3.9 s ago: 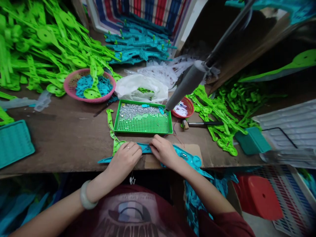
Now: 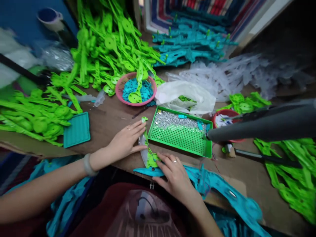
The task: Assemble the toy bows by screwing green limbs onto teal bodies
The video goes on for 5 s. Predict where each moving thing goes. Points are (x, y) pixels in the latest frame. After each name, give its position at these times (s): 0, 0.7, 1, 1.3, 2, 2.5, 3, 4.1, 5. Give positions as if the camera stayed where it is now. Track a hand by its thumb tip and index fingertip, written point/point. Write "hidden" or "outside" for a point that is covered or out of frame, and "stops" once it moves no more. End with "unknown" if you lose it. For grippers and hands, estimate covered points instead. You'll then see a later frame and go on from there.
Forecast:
teal bow body: (201, 180) (198, 179) (196, 178) (196, 184) (192, 175) (197, 181) (194, 179) (194, 176) (195, 171)
green limb base half: (148, 146) (140, 147) (135, 148) (139, 147) (143, 145) (142, 147) hidden hidden hidden
clear plastic blade: (143, 145) (136, 144) (136, 144) (136, 144) (136, 144) (135, 148) (140, 148) (134, 151) (128, 146)
green limb cover half: hidden (92, 76) (100, 113) (141, 139) (147, 146) (146, 149) (145, 149) (140, 152) (139, 149)
left hand: (149, 147)/(149, 129) (99, 78)/(94, 80) (99, 130)/(101, 130) (141, 174)/(144, 168) (142, 173)/(144, 156) (143, 180)/(143, 162) (143, 179)/(146, 165) (139, 176)/(136, 159) (142, 182)/(147, 169)

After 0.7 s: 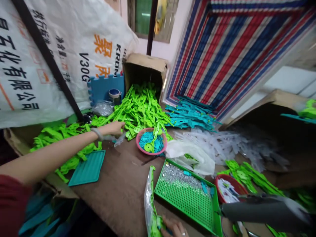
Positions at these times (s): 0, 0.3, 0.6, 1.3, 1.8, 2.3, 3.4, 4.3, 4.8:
clear plastic blade: (148, 201) (148, 201) (148, 201) (148, 201) (141, 202) (143, 204) (138, 206) (136, 198) (136, 198)
green limb cover half: (124, 125) (129, 159) (154, 192) (153, 202) (153, 207) (149, 207) (144, 210) (143, 205) (143, 209)
left hand: (128, 127)/(124, 128) (124, 175)/(122, 174) outside/(151, 236) outside/(148, 217) outside/(146, 226) outside/(148, 234) outside/(139, 220) outside outside

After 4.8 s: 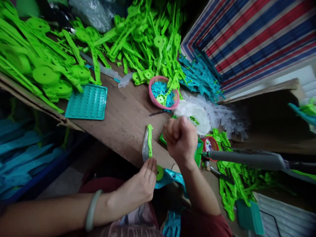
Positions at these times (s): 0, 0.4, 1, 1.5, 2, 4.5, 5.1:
green limb cover half: (151, 149) (150, 149) (155, 142) (156, 143) (155, 139) (157, 140) (157, 144)
grey electric screwdriver: (244, 159) (244, 159) (244, 159) (244, 159) (244, 159) hidden (219, 134)
left hand: (153, 183)/(158, 167) (152, 184)/(158, 167) (158, 175)/(162, 160) (158, 177)/(163, 160) (151, 158)/(160, 160) (157, 161)/(166, 164) (159, 164)/(167, 165)
right hand: (178, 117)/(174, 136) (177, 95)/(172, 115) (211, 158)/(192, 171) (290, 219)/(250, 225) (198, 171)/(179, 182) unknown

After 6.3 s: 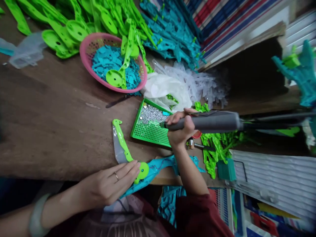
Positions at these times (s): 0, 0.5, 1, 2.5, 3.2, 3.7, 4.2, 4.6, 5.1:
teal bow body: (173, 163) (173, 163) (173, 163) (173, 163) (156, 167) (154, 174) (151, 177) (149, 166) (155, 165)
green limb cover half: (125, 149) (125, 149) (125, 150) (124, 150) (94, 136) stops
grey electric screwdriver: (207, 122) (203, 120) (164, 97) (124, 86) (241, 154) (233, 139) stops
left hand: (126, 183)/(139, 172) (127, 183)/(140, 173) (129, 182)/(140, 174) (129, 182)/(141, 174) (145, 168)/(147, 154) (132, 165)/(142, 156) (127, 170)/(148, 168) (124, 163)/(147, 160) (137, 174)/(162, 172)
right hand: (189, 119)/(188, 113) (185, 115)/(186, 111) (122, 100)/(125, 95) (88, 111)/(97, 102) (217, 167)/(234, 168) (162, 175)/(158, 170) (179, 150)/(180, 144) (237, 192)/(230, 192) (262, 224)/(251, 216)

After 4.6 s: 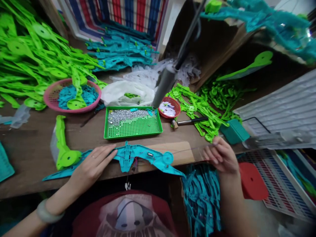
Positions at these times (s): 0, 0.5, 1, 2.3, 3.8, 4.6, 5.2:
teal bow body: (126, 156) (129, 152) (160, 155) (130, 151) stops
green limb base half: hidden hidden (198, 111) (156, 128) (136, 185) (132, 167) (134, 169)
left hand: (105, 161)/(118, 151) (113, 164)/(127, 153) (206, 132)/(206, 126) (174, 148)/(171, 141) (146, 184)/(140, 200) (135, 178)/(133, 193) (136, 179)/(138, 194)
right hand: (215, 144)/(213, 148) (241, 162)/(230, 159) (170, 155)/(165, 154) (181, 149)/(180, 147) (148, 171)/(146, 166) (143, 170)/(139, 166) (144, 160)/(144, 164)

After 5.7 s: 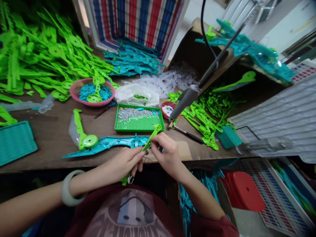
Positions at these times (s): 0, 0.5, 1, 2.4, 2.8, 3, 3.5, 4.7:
teal bow body: (135, 142) (135, 142) (135, 142) (135, 142) (135, 142) (136, 144) (126, 146) (129, 144)
green limb base half: (146, 146) (147, 145) (148, 146) (156, 149) (231, 140) (187, 143) (175, 148) (172, 148)
left hand: (147, 152)/(143, 168) (146, 149)/(139, 164) (140, 155)/(143, 156) (153, 152)/(153, 157) (175, 144)/(178, 137) (170, 152)/(169, 154) (158, 153)/(156, 154) (162, 146)/(161, 148)
right hand: (152, 142)/(149, 145) (151, 146)/(150, 145) (155, 148)/(151, 146) (162, 145)/(166, 143) (231, 145)/(248, 147) (201, 137)/(204, 138) (186, 142)/(191, 137) (171, 150)/(173, 152)

